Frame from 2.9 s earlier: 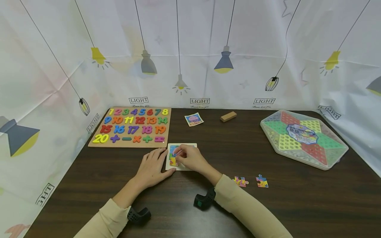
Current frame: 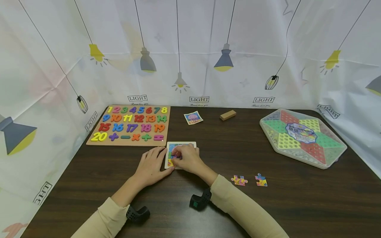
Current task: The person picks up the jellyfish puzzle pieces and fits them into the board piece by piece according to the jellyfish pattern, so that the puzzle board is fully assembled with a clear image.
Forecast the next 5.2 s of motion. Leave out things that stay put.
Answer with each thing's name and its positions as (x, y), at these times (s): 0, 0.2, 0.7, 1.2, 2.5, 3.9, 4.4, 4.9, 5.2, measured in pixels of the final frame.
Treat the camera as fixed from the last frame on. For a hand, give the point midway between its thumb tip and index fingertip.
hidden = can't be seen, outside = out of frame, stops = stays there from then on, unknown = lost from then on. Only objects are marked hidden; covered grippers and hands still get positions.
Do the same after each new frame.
right hand: (179, 158) (179, 158) (179, 158) (179, 159) (192, 158) (235, 171) (242, 178) stops

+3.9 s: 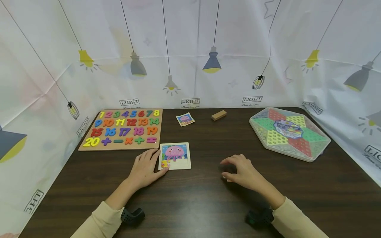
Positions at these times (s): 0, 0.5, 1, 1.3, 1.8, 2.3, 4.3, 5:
pink and yellow tabbed jigsaw piece: hidden (231, 177) (231, 177) (231, 177) (227, 177) (220, 174) (174, 162) (172, 162)
right hand: (227, 168) (234, 175) (234, 176) (233, 176) (231, 174) (224, 168) (180, 157) (178, 157)

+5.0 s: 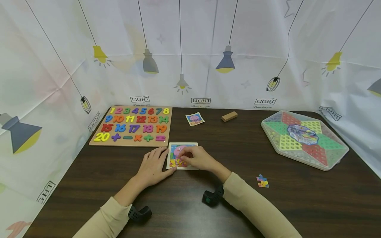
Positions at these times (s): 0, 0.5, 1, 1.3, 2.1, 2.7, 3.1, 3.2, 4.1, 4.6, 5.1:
right hand: (187, 158) (187, 157) (187, 158) (186, 158) (187, 158) (186, 159) (187, 159) (188, 159) (209, 159) (227, 162) (245, 167)

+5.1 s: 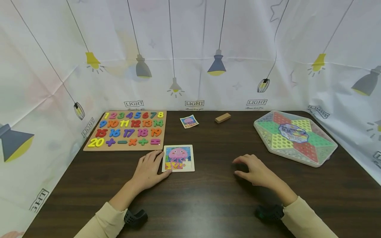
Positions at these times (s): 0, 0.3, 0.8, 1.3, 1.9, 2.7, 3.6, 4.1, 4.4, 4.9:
blue, pink and yellow corner jigsaw piece: hidden hidden (256, 178) (256, 179) (258, 176) (242, 171) (221, 162) (210, 160) (203, 159) (194, 162)
right hand: (239, 166) (248, 169) (256, 175) (257, 178) (256, 176) (244, 165) (226, 159) (214, 154) (207, 153) (198, 155)

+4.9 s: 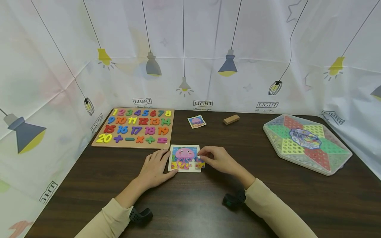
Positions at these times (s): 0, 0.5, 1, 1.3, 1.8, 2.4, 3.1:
blue, pink and yellow corner jigsaw piece: (200, 163) (194, 164) stops
right hand: (206, 156) (200, 157) (198, 157) (198, 158) (199, 157) (199, 161) unknown

